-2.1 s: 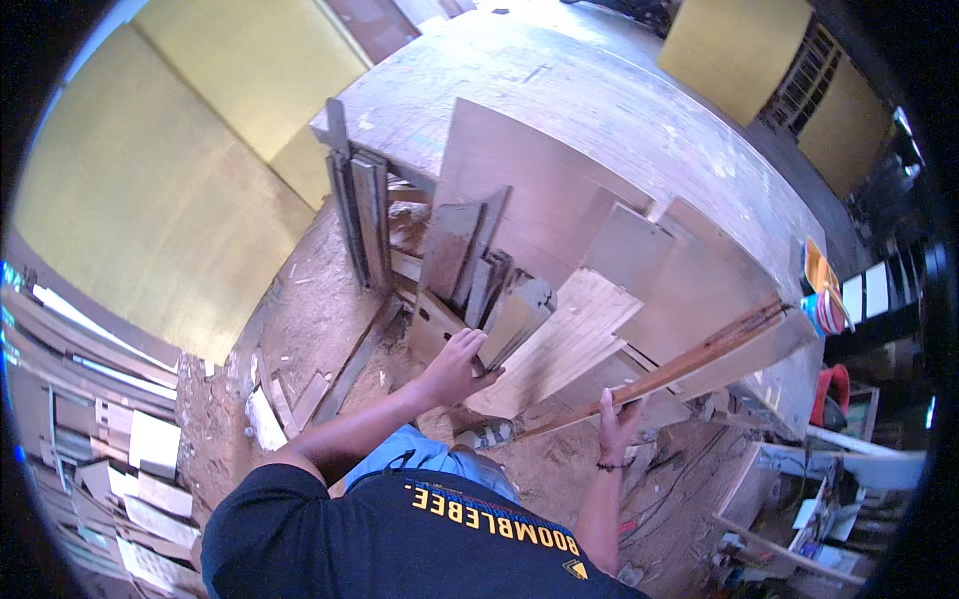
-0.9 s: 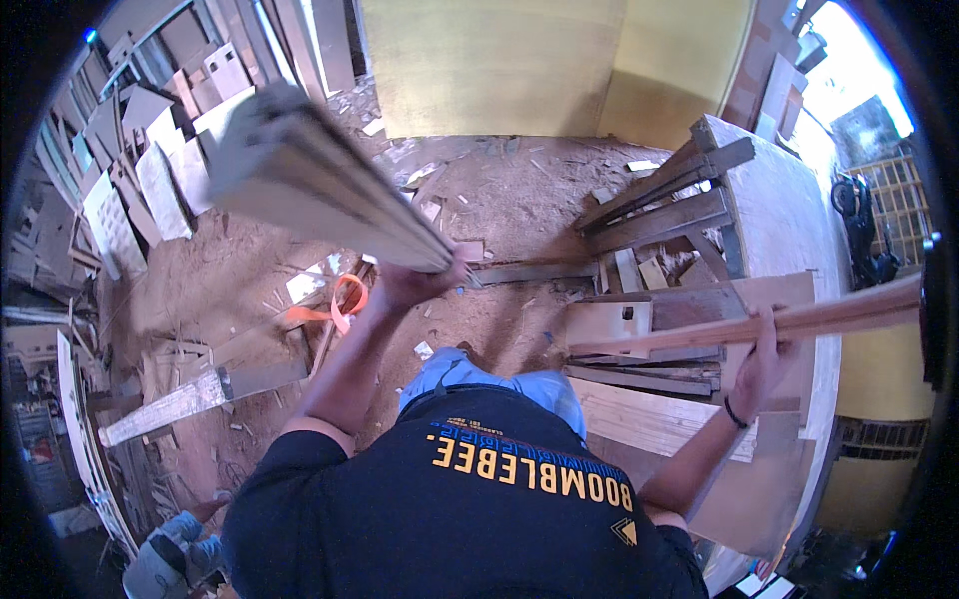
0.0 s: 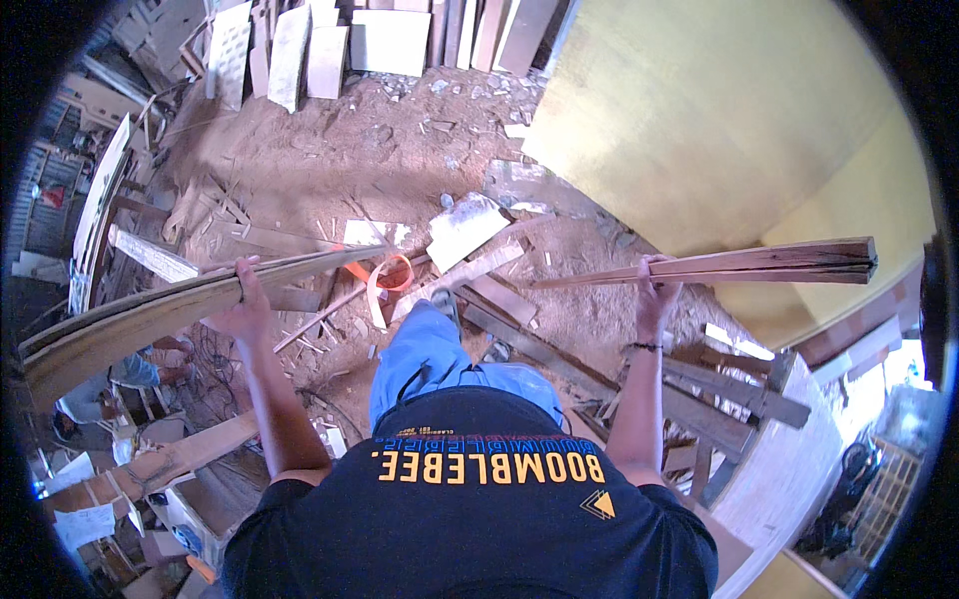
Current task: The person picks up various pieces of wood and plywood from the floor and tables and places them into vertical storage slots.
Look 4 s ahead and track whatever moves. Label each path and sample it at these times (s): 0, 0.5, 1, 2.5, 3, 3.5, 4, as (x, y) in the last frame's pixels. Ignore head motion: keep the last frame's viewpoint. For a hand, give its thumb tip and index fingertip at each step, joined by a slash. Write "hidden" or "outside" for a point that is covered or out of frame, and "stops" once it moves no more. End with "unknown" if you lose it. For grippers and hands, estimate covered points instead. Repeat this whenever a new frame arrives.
bundle of long reddish wood strips: (689, 270) (658, 145) (601, 49) outside outside stops
bundle of pale wood strips: (202, 297) (238, 197) (246, 126) outside outside outside outside
left hand: (240, 257)/(238, 267) (267, 158)/(261, 165) (284, 83)/(280, 86) outside outside outside outside
right hand: (642, 264)/(651, 260) (633, 157)/(645, 157) (567, 85)/(580, 81) outside outside outside outside

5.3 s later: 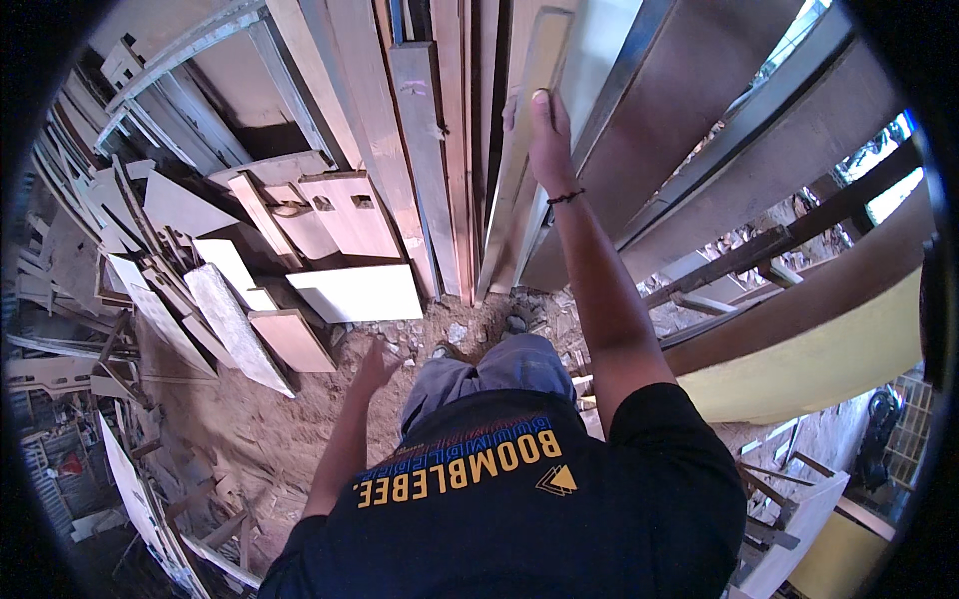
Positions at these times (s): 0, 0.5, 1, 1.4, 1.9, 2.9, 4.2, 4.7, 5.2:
bundle of pale wood strips: (521, 142) (481, 108) (484, 121) (484, 121) (484, 121) hidden hidden hidden hidden
left hand: (401, 361)/(381, 338) (413, 414)/(400, 412) (400, 396)/(389, 392) (378, 315)/(372, 306) (444, 318)/(439, 315) (508, 451)/(509, 433) (617, 539)/(612, 538) (621, 579)/(622, 571) outside
right hand: (537, 93)/(520, 96) (483, 48)/(491, 53) (481, 52)/(500, 46) (519, 245)/(523, 229) (489, 395)/(488, 401) (447, 534)/(444, 528) (498, 593)/(495, 587) outside outside

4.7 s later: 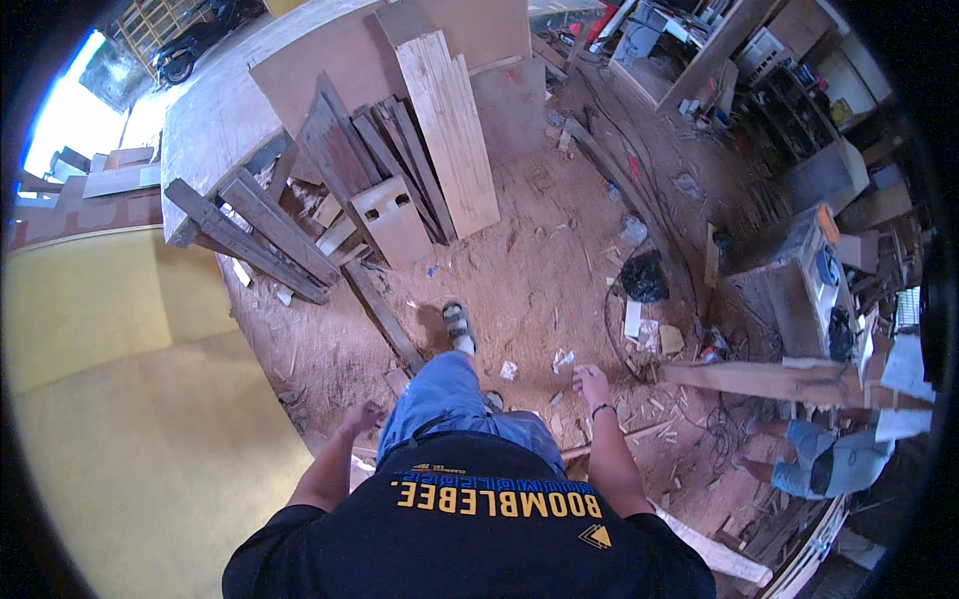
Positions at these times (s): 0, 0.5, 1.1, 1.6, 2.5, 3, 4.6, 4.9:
light wood-grain plywood board: (453, 138) (453, 138) (453, 138) (442, 133) (468, 159) (470, 164) (445, 209) (406, 206)
grey plywood boards: (406, 24) (406, 24) (406, 24) (406, 24) (436, 103) (440, 136) (423, 233) (376, 332)
left hand: (385, 413)/(381, 413) (391, 256)/(392, 260) (405, 263)/(406, 272) (456, 255)/(457, 267) (456, 110)/(427, 107) (447, 129)/(434, 125) (444, 212)/(429, 222) (381, 341)/(377, 357)
right hand: (579, 369)/(576, 371) (586, 306)/(584, 314) (451, 62)/(462, 61) (429, 55)/(430, 52) (473, 82)/(473, 81) (464, 97)/(461, 94) (433, 169)/(428, 161) (370, 169)/(370, 167)

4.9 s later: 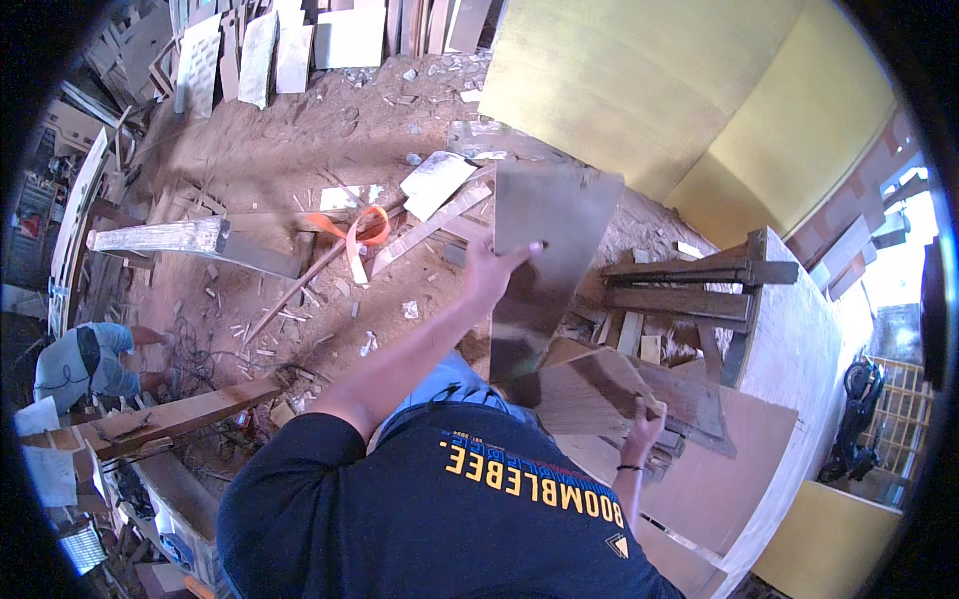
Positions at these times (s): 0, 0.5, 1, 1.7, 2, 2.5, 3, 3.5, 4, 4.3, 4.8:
light wood-grain plywood board: (587, 394) (590, 261) (525, 104) (486, 2) outside outside outside outside outside stops
grey plywood boards: (542, 262) (368, 111) (271, 59) outside outside outside outside outside outside stops
left hand: (533, 251)/(527, 237) (358, 124)/(342, 121) (233, 95)/(225, 106) (243, 21)/(229, 36) outside/(267, 3) outside outside outside outside stops
right hand: (639, 400)/(641, 401) (674, 262)/(676, 260) (583, 97)/(583, 101) (518, 4)/(518, 6) outside outside outside outside outside outside outside

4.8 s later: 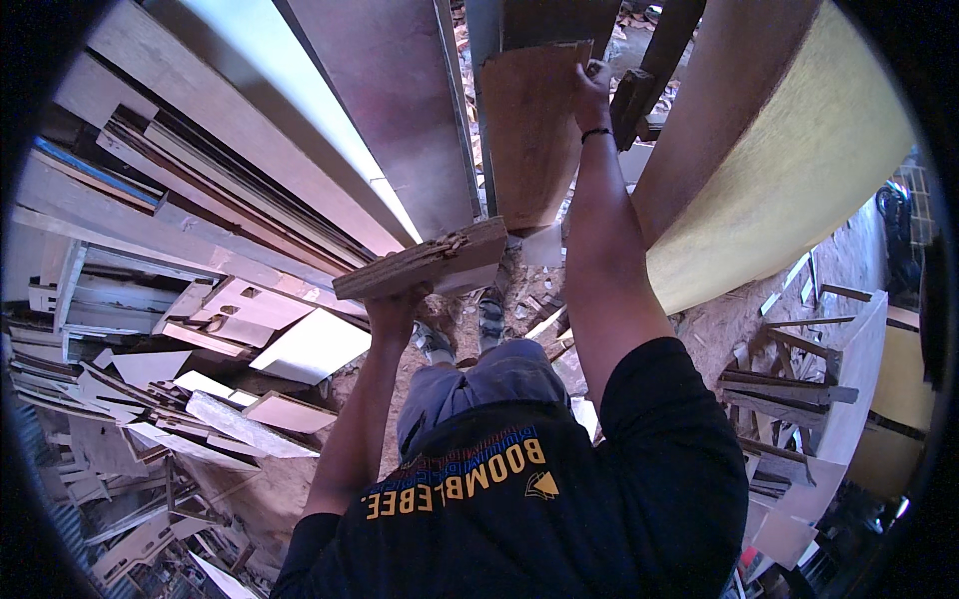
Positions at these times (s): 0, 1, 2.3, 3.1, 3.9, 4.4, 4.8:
light wood-grain plywood board: (532, 138) (509, 139) stops
grey plywood boards: (432, 264) (487, 168) (557, 112) stops
left hand: (425, 279)/(406, 263) (474, 175)/(456, 161) (563, 43)/(542, 37) (430, 297)/(434, 273) (455, 297)/(453, 294) (504, 395)/(504, 386) (543, 391)/(545, 385)
right hand: (574, 62)/(586, 61) (540, 243)/(539, 230) (586, 364)/(586, 369) (535, 413)/(535, 418) (458, 480)/(456, 480) (482, 503)/(475, 493) (519, 499)/(515, 495)

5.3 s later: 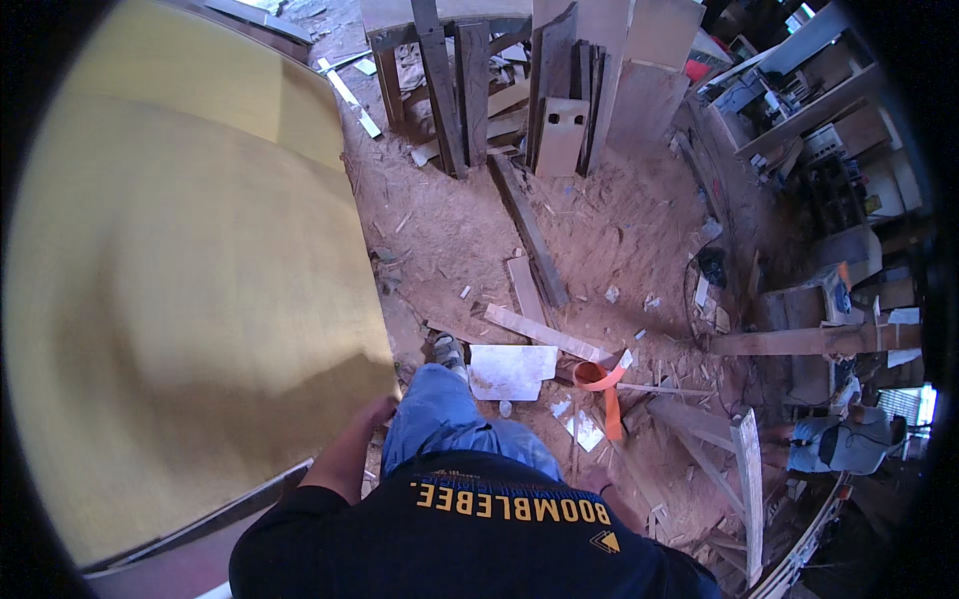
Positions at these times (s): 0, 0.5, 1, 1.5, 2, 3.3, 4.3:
stack of dark weathered planks: (472, 93) (472, 93) (472, 93) (472, 93) (472, 93) (480, 104) (457, 69)
left hand: (400, 411)/(398, 408) (374, 284)/(376, 290) (373, 278)/(373, 287) (409, 169)/(407, 173) (381, 123)/(380, 131) (477, 80)/(467, 68) (472, 55)/(446, 49)
right hand: (586, 453)/(577, 458) (583, 364)/(581, 377) (553, 207)/(553, 214) (512, 114)/(514, 122) (488, 64)/(500, 65) (496, 70)/(493, 60) (472, 6)/outside

